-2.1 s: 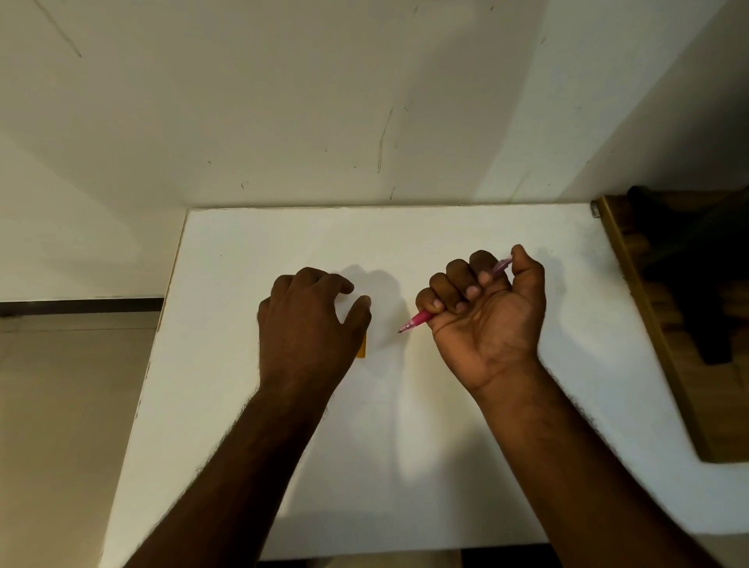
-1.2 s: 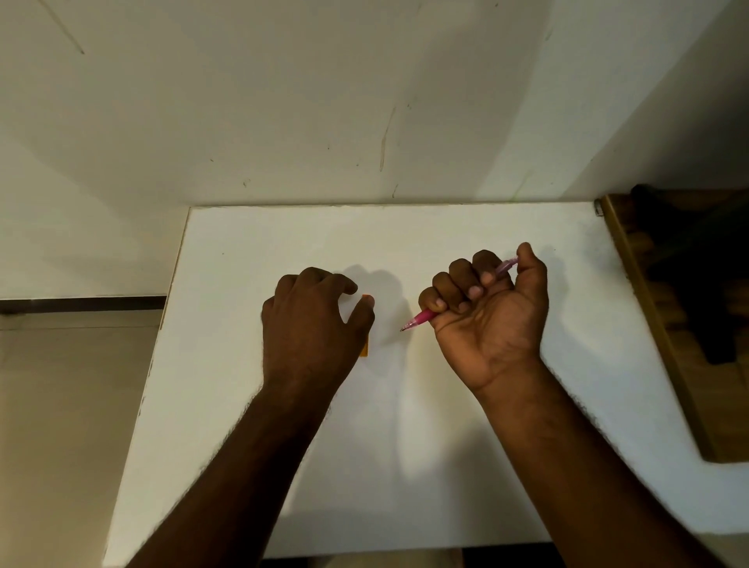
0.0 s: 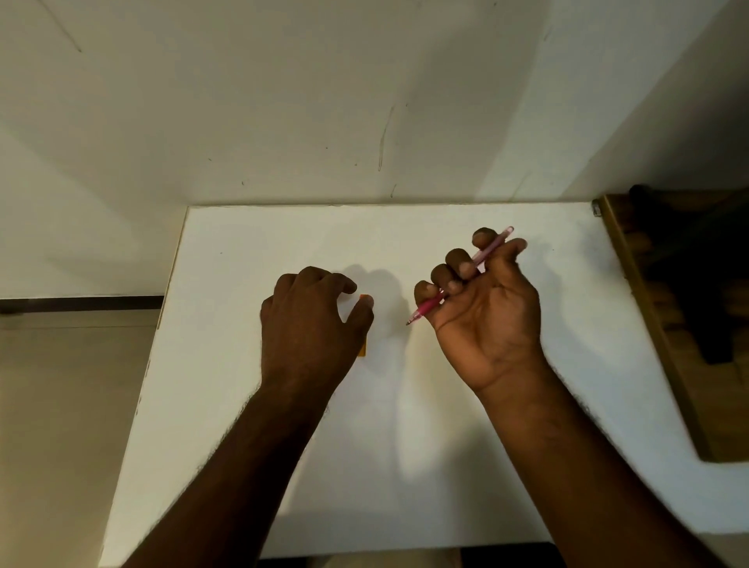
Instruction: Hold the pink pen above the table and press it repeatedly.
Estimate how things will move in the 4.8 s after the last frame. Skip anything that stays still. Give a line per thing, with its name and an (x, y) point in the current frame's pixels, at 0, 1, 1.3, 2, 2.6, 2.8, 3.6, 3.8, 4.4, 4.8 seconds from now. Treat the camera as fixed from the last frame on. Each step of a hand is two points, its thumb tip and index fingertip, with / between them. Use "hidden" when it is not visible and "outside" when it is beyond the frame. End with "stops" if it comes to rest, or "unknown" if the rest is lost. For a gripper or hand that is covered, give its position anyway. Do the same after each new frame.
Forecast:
pink mechanical pen: (461, 275) (458, 284) (454, 286) (455, 285) (399, 307) (419, 296) (440, 284) (395, 307) (445, 287) (459, 286)
right hand: (504, 232)/(473, 245) (502, 238)/(478, 275) (498, 238)/(474, 274) (497, 235)/(471, 273) (384, 279)/(385, 315) (409, 264)/(406, 308) (445, 242)/(429, 290) (373, 282)/(385, 317) (472, 240)/(450, 280) (503, 240)/(481, 272)

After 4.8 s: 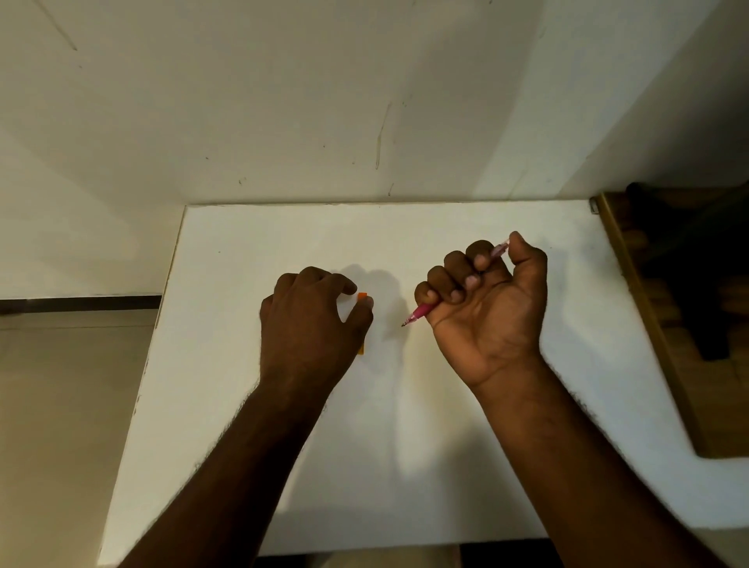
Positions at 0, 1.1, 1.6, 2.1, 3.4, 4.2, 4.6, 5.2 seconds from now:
left hand: (365, 293)/(349, 285) (367, 293)/(350, 268) (366, 292)/(350, 269) (365, 292)/(348, 271) (363, 292)/(347, 276) (364, 293)/(349, 279) (364, 291)/(350, 277) (373, 296)/(357, 271)
right hand: (501, 237)/(479, 269) (508, 244)/(489, 273) (503, 242)/(483, 272) (495, 243)/(473, 274) (502, 242)/(483, 281) (512, 248)/(495, 279) (525, 247)/(504, 276) (515, 244)/(496, 276)

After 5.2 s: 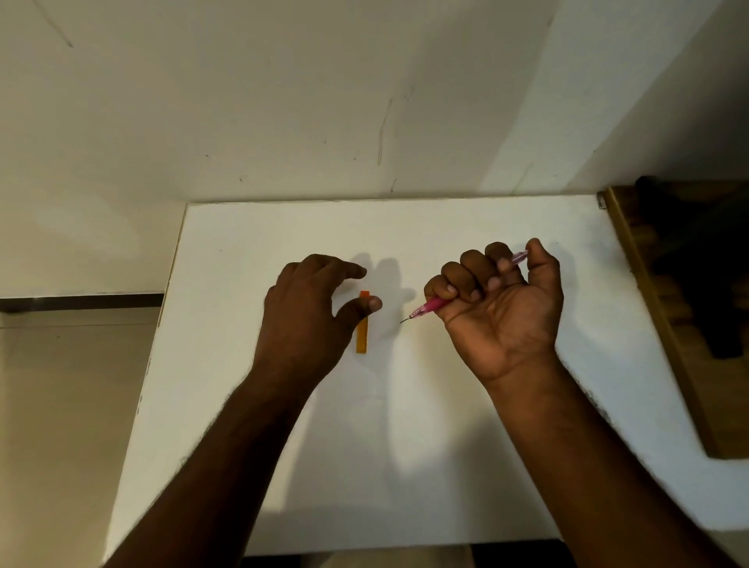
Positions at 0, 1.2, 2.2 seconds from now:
pink mechanical pen: (468, 286) (469, 285) (416, 313)
left hand: (375, 295)/(359, 269) (379, 313)/(372, 277) (373, 318)/(366, 285)
right hand: (520, 241)/(500, 274) (521, 242)/(503, 271) (419, 289)/(415, 285)

